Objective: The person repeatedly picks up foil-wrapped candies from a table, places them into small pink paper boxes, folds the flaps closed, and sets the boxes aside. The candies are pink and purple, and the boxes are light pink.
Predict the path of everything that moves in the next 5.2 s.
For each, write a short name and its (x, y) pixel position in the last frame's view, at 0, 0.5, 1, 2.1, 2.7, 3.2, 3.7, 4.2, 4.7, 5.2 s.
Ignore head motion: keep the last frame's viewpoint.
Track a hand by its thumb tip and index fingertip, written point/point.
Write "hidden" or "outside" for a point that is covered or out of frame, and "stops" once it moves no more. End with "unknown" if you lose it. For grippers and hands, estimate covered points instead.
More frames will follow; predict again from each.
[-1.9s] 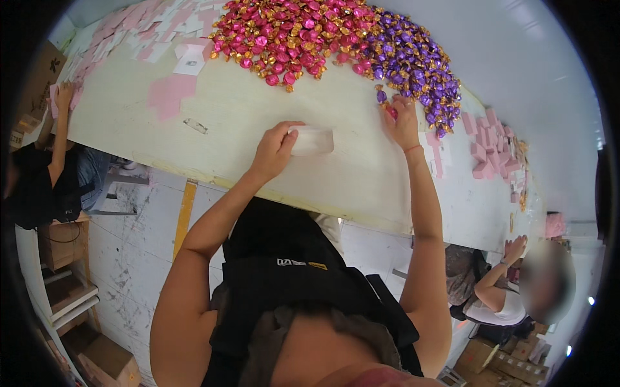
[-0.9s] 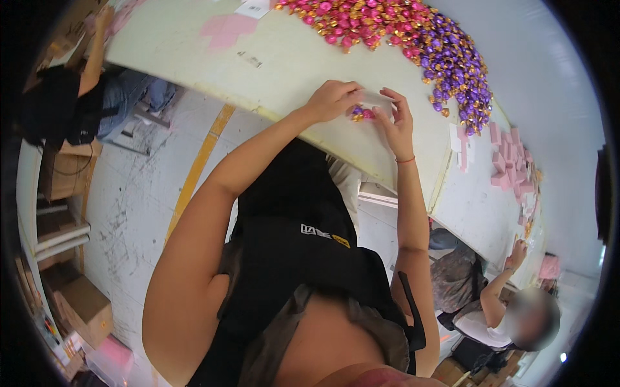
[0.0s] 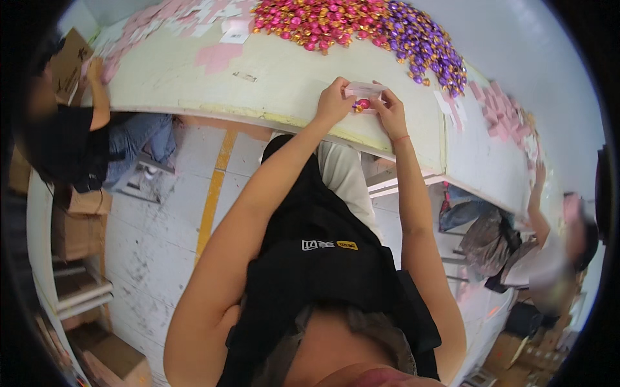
small pink paper box: (364, 97) (360, 95) (355, 98) (360, 114) (357, 114) (448, 105) hidden hidden hidden hidden
small pink paper box: (235, 29) (235, 29) (235, 29) (235, 29) (235, 29) (235, 29) (266, 56) (301, 80) (359, 89) (361, 92)
purple foil-wrapped candy: (356, 106) (350, 99) (341, 94) hidden hidden hidden hidden hidden hidden hidden
pink foil-wrapped candy: hidden hidden hidden hidden hidden hidden hidden (361, 49) (364, 95) (362, 99)
purple foil-wrapped candy: hidden hidden hidden (420, 79) (420, 79) (420, 79) (400, 77) (388, 83) (373, 90) (355, 99)
left hand: (355, 94)/(349, 87) (350, 95)/(349, 85) (356, 96)/(341, 85) (348, 123)/(353, 115) (344, 126)/(348, 120) (283, 46)/(283, 30) (261, 54)/(260, 33) (294, 61)/(291, 61) (343, 99)/(339, 89) (350, 99)/(340, 81)
right hand: (372, 98)/(372, 85) (369, 94)/(367, 92) (370, 96)/(362, 87) (372, 129)/(367, 114) (374, 134)/(366, 115) (440, 123)/(448, 108) (391, 79)/(396, 78) (356, 52)/(359, 47) (362, 96)/(363, 90) (408, 128)/(405, 112)

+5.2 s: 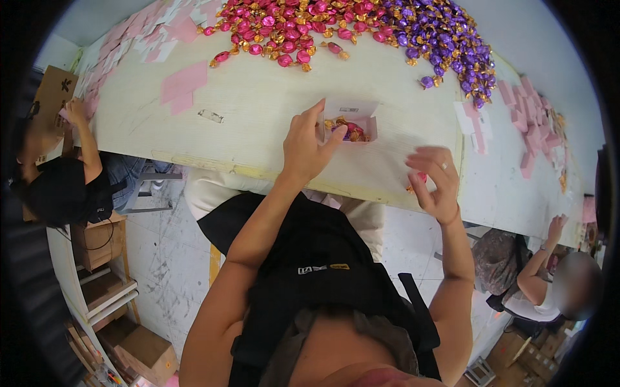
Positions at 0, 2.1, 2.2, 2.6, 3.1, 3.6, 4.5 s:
small pink paper box: (184, 29) (184, 29) (184, 29) (184, 29) (184, 29) (184, 29) (347, 139)
pink foil-wrapped candy: (419, 179) (408, 84) (408, 84) (408, 84) (408, 84) (408, 84) hidden
purple foil-wrapped candy: (426, 82) (426, 82) (426, 82) (426, 82) (426, 82) (426, 82) (369, 126)
left hand: (337, 131)/(324, 106) (338, 137)/(340, 132) (338, 136)/(340, 131) (336, 138)/(336, 136) (335, 147)/(334, 145) (186, 26)/(166, 12) (334, 147)/(331, 146)
right hand: (408, 174)/(405, 155) (371, 146)/(363, 130) (372, 146)/(363, 129) (370, 145)/(357, 132) (364, 154)/(355, 145) (419, 97)/(427, 74) (352, 127)/(362, 119)

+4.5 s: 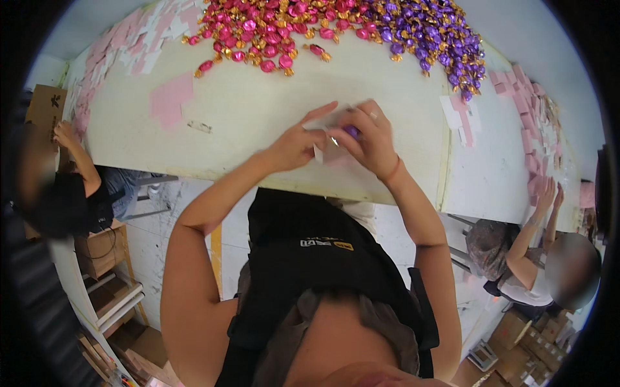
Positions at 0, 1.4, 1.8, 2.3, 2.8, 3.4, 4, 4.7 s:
small pink paper box: (332, 141) (352, 143) (352, 147) (350, 147) (352, 149) (383, 138) hidden hidden
small pink paper box: hidden (196, 59) (196, 59) (196, 59) (196, 59) (196, 59) (198, 63) (340, 109)
purple foil-wrapped candy: hidden hidden hidden hidden hidden hidden (378, 58) (352, 119)
left hand: (320, 150)/(317, 149) (334, 141)/(353, 124) (337, 150)/(354, 134) (336, 161)/(339, 156) (340, 163)/(347, 158) (303, 112)/(312, 102) (189, 57)/(186, 49) (327, 119)/(328, 101)
right hand: (335, 133)/(344, 125) (360, 156)/(355, 137) (359, 156)/(356, 135) (369, 161)/(360, 148) (371, 165)/(360, 145) (387, 158)/(394, 133) (366, 64)/(366, 54) (353, 135)/(343, 127)

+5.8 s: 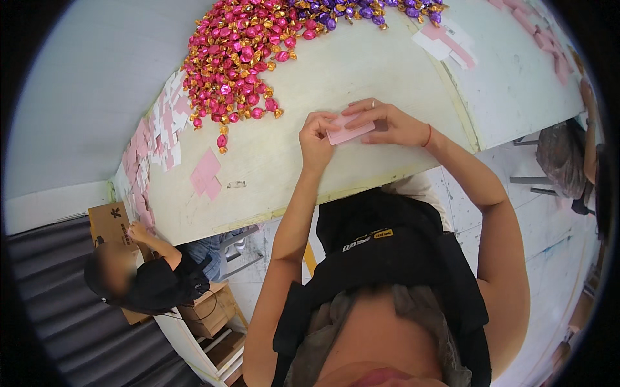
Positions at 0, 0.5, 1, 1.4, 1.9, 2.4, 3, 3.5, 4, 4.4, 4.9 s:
small pink paper box: (350, 127) (353, 127) (351, 131) (355, 130) (361, 134) (360, 134) (471, 11) hidden hidden hidden hidden
small pink paper box: (447, 44) (447, 44) (447, 44) (447, 44) (447, 44) (447, 44) (447, 44) (406, 70) (367, 156) (356, 149) (365, 155)
left hand: (338, 129)/(336, 130) (343, 143)/(342, 131) (342, 149)/(345, 140) (343, 151)/(342, 150) (346, 154)/(342, 151) (349, 157)/(350, 157) (346, 142)/(349, 137) (369, 137)/(344, 104) (357, 157)/(338, 121) (351, 146)/(342, 130) (347, 180)/(340, 138)
right hand: (366, 137)/(350, 128) (367, 136)/(351, 122) (370, 140)/(354, 129) (373, 141)/(367, 137) (384, 149)/(371, 140) (383, 152)/(373, 147) (460, 49)/(472, 31) (429, 88)/(432, 71) (368, 153)/(358, 122) (381, 163)/(371, 123) (374, 154)/(367, 127)

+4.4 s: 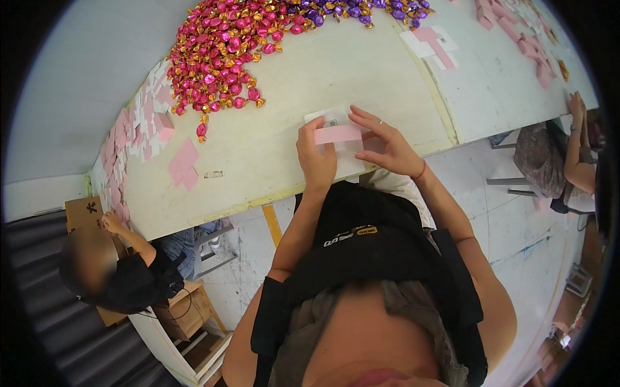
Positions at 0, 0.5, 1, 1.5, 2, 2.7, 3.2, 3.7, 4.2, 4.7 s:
small pink paper box: (336, 138) (344, 145) (338, 147) (341, 152) (336, 146) (337, 149) (335, 145) (333, 143) (333, 141) (331, 139)
left hand: (330, 136)/(322, 120) (326, 169)/(320, 128) (329, 150)/(325, 142) (337, 188)/(336, 170) (334, 168)/(328, 165) (334, 169)/(332, 168) (331, 167)/(331, 167) (335, 167)/(331, 164) (333, 165)/(326, 162) (330, 161)/(325, 160)
right hand: (361, 153)/(352, 113) (354, 145)/(347, 118) (364, 158)/(358, 150) (378, 171)/(360, 159) (363, 160)/(361, 154) (369, 161)/(358, 154) (364, 157)/(357, 151) (364, 155)/(356, 150) (362, 156)/(357, 151) (362, 146)/(355, 142)

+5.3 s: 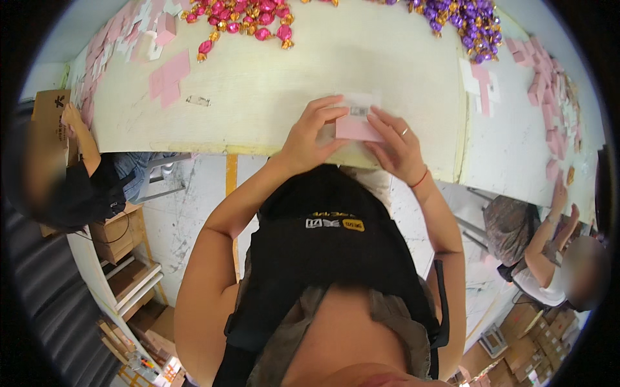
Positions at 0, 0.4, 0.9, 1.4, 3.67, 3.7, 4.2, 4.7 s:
small pink paper box: (358, 121) (344, 95) (271, 88) (316, 85) (347, 107) stops
left hand: (345, 139)/(345, 117) (333, 108)/(309, 69) (272, 96)/(246, 77) (322, 104)/(295, 69) (336, 121)/(341, 111) (336, 122)/(342, 112) (330, 126)/(333, 121) (328, 120)/(330, 119)
right hand: (371, 141)/(369, 119) (350, 137)/(341, 129) (314, 51)/(308, 45) (436, 32)/(437, 27) (366, 121)/(357, 106) (367, 122)/(358, 108) (373, 123)/(362, 113) (373, 119)/(362, 114)

